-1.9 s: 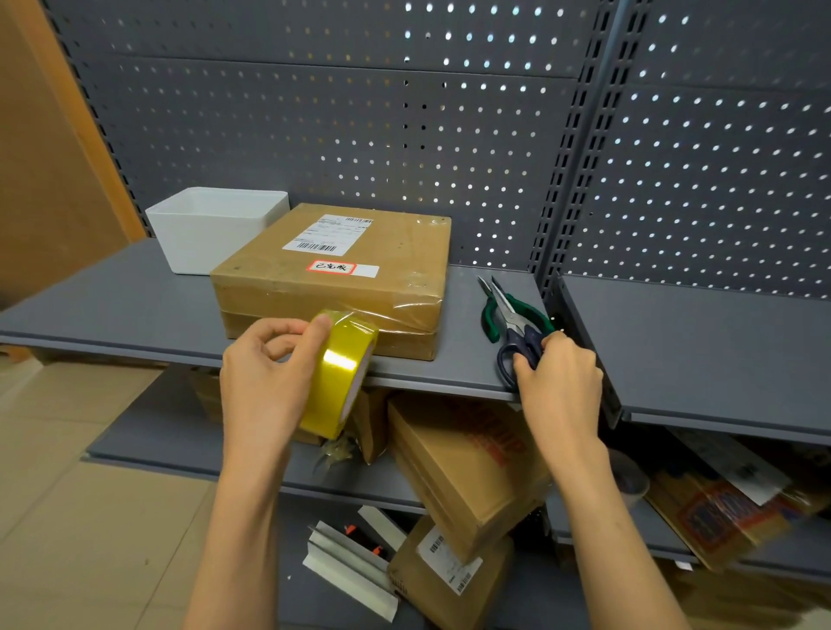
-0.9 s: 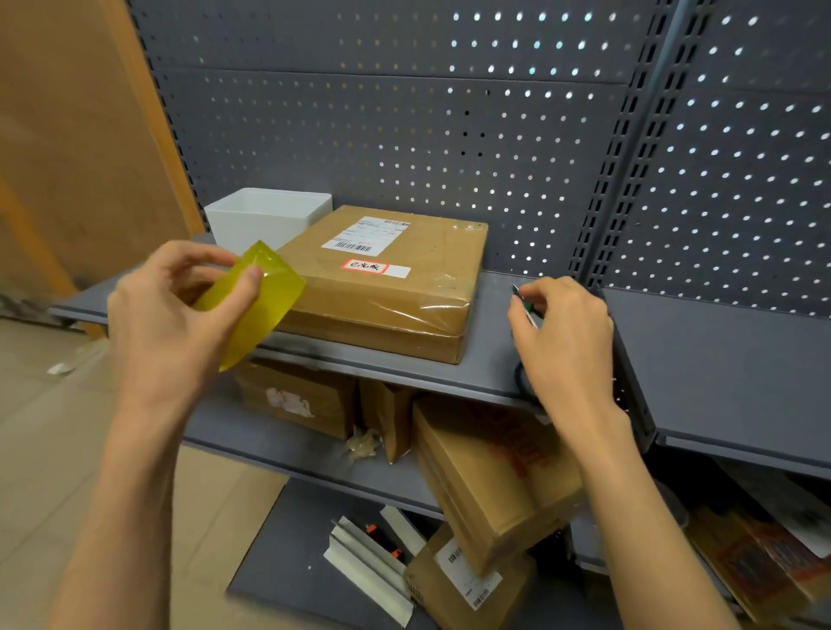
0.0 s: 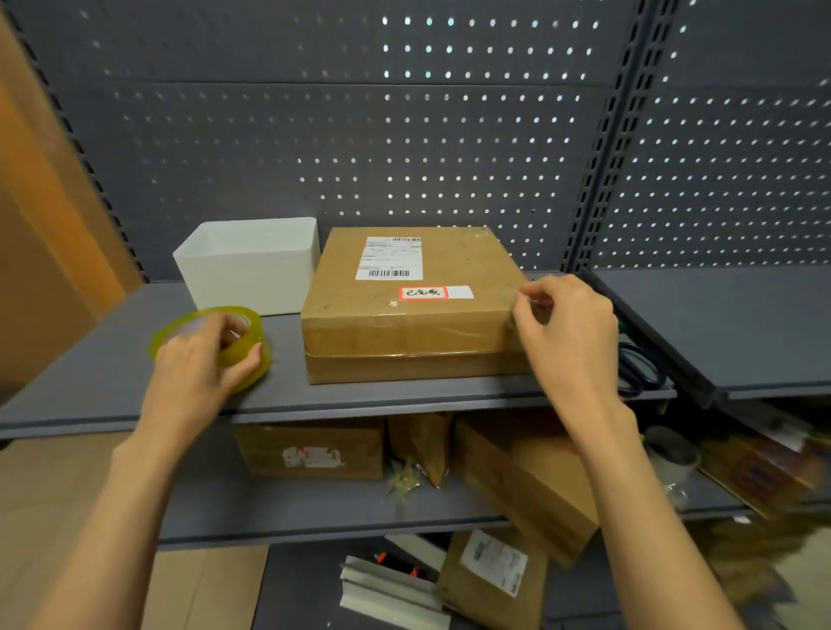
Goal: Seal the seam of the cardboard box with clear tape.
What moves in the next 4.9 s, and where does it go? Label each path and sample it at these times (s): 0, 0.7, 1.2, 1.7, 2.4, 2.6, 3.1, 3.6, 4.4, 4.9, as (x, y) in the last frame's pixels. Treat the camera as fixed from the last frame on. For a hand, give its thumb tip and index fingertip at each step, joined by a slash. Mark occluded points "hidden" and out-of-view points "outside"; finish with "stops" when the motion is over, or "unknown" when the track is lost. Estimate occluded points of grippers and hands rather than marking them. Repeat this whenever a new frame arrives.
flat cardboard box with red-bordered sticker: (415, 296) (415, 296) (415, 296) (415, 296) (415, 296) (415, 296) (415, 296) (416, 294) (423, 277) (423, 292)
left hand: (255, 350)/(238, 335) (361, 281)/(359, 269) (523, 314)/(522, 281) (529, 307)/(525, 286) (526, 324)/(522, 277) (528, 326)/(523, 278) (528, 329)/(521, 285) (344, 290)/(304, 294) (340, 321)/(322, 295) (329, 310)/(324, 295)
right hand: (527, 291)/(526, 286) (580, 281)/(560, 286) (536, 322)/(519, 283) (527, 305)/(513, 275) (527, 325)/(521, 278) (532, 314)/(523, 279) (530, 332)/(526, 280) (520, 288)/(520, 290) (527, 313)/(518, 292) (529, 297)/(520, 301)

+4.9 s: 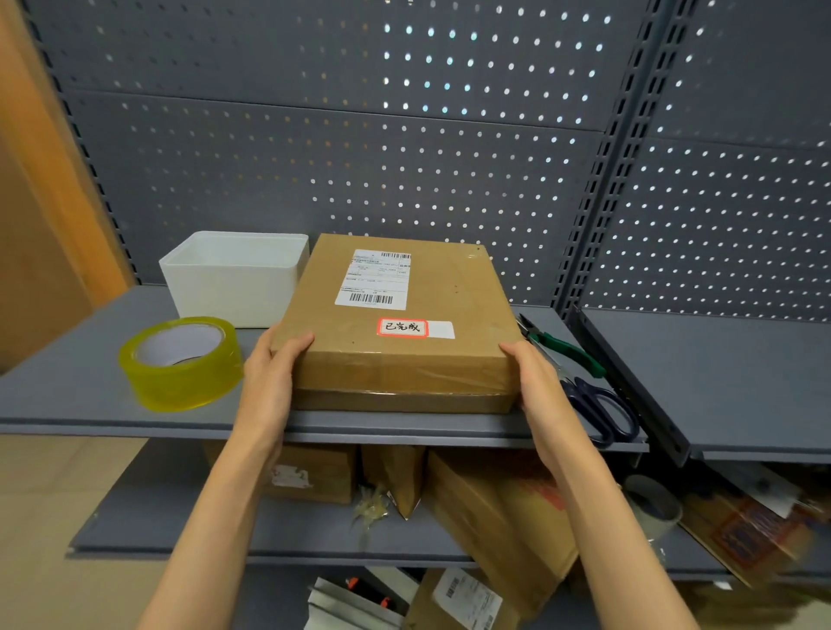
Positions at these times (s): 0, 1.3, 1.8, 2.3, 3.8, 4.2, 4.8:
yellowish roll of clear tape: (180, 362) (179, 351) (269, 292) (359, 310) (436, 336) (463, 357) (373, 268)
left hand: (302, 331)/(300, 315) (223, 345)/(209, 328) (300, 267)/(294, 299) (389, 288)/(378, 310) (481, 318)/(455, 318) (525, 350)/(461, 355) (453, 216)/(381, 240)
right hand: (503, 335)/(493, 339) (394, 332)/(390, 321) (312, 258)/(305, 192) (389, 274)/(380, 239) (457, 276)/(453, 282) (501, 294)/(492, 302) (512, 210)/(504, 232)

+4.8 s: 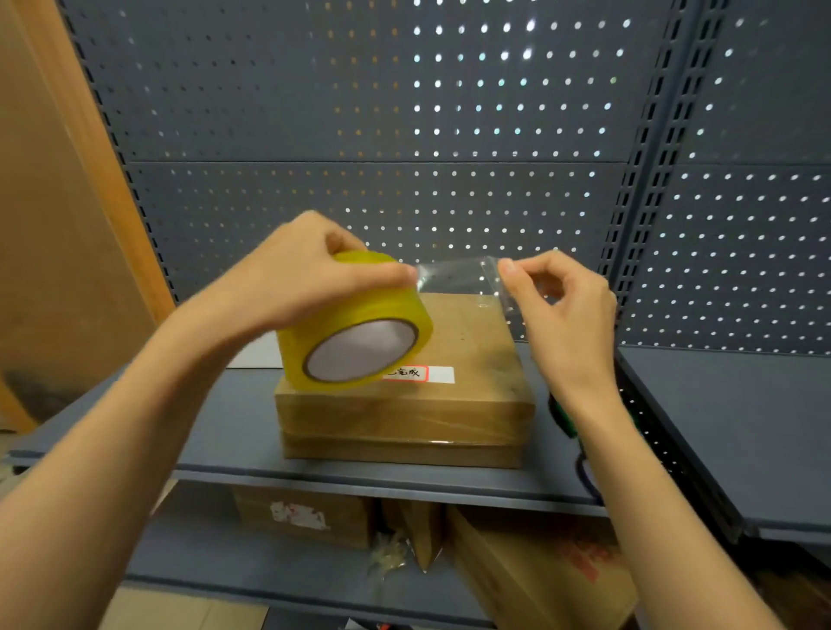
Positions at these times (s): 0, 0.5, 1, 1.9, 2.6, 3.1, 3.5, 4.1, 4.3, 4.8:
yellowish roll of clear tape: (356, 325) (353, 297) (366, 305) (373, 308) (381, 312) (382, 310) (381, 311) (380, 306) stops
navy-handled scissors: (587, 468) (587, 468) (587, 468) (587, 468) (587, 468) (587, 468) (587, 468) (592, 441) (590, 438) (538, 364)
left hand: (430, 274)/(370, 294) (422, 286)/(386, 268) (429, 313)/(399, 285) (431, 305)/(411, 295) (441, 288)/(421, 284) (436, 298)/(418, 301) (433, 303)/(420, 306) stops
right hand: (505, 259)/(499, 280) (479, 275)/(480, 293) (479, 310)/(485, 329) (481, 310)/(484, 324) (400, 344)/(433, 316) (400, 339)/(425, 314) (454, 318)/(463, 311) (597, 456)/(620, 432) (591, 445)/(615, 420) (530, 383)/(559, 365)

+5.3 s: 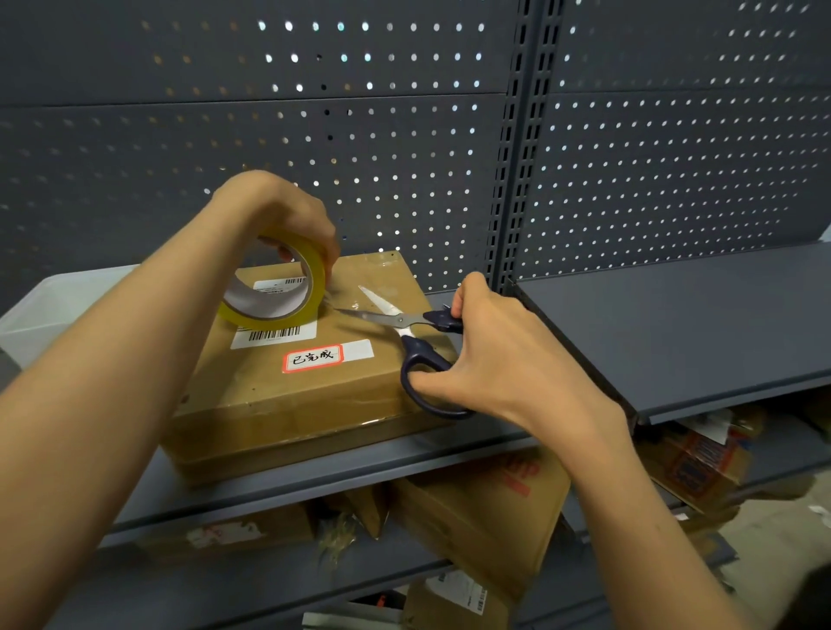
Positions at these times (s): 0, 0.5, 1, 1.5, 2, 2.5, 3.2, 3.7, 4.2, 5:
yellowish roll of clear tape: (270, 281) (271, 281) (274, 281) (272, 281) (269, 280) (257, 285) (256, 294) (249, 298) (209, 293) (35, 438)
navy-handled scissors: (418, 338) (372, 330) (348, 318) (344, 316) (347, 317) (350, 320) (519, 351) (521, 378) (527, 393) (527, 393)
left hand: (335, 271)/(309, 276) (330, 269)/(306, 271) (332, 270)/(314, 272) (332, 268)/(312, 272) (326, 268)/(303, 269) (319, 251)/(288, 267) (324, 243)/(280, 249) (325, 254)/(278, 247) (274, 265)/(246, 255) (94, 428)/(69, 417)
right hand: (403, 361)/(456, 317) (356, 342)/(406, 305) (342, 336)/(390, 298) (349, 335)/(383, 325) (357, 330)/(383, 326) (349, 326)/(376, 309) (516, 355)/(536, 336) (518, 388)/(539, 365) (507, 348)/(508, 331) (353, 327)/(340, 320)

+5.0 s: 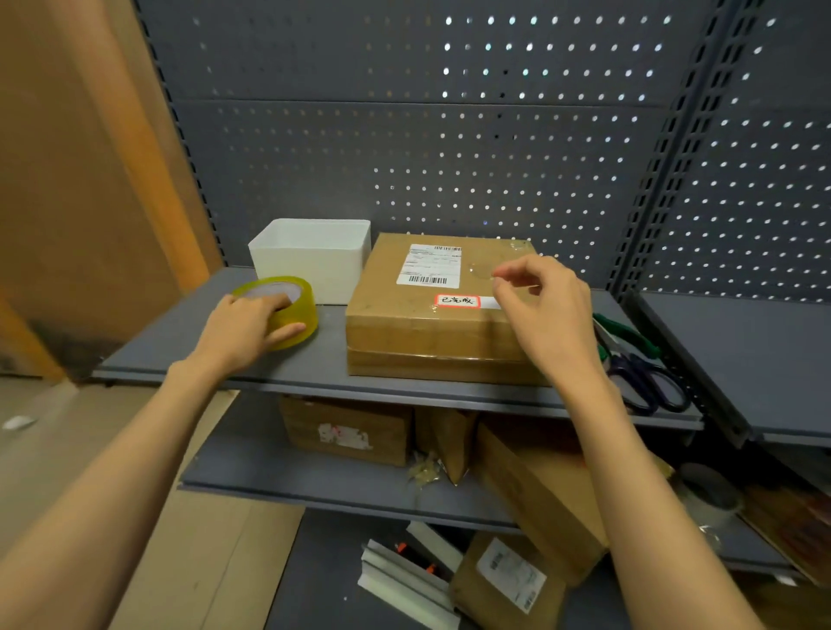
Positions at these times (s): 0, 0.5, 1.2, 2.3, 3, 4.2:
left hand: (300, 319)/(286, 308) (333, 253)/(328, 253) (500, 284)/(505, 265) (498, 285)/(494, 274) (486, 273)/(479, 265) (387, 261)/(377, 269)
right hand: (500, 278)/(490, 271) (567, 258)/(547, 252) (499, 270)/(496, 291) (506, 270)/(499, 285) (502, 268)/(507, 277) (547, 280)/(540, 291)

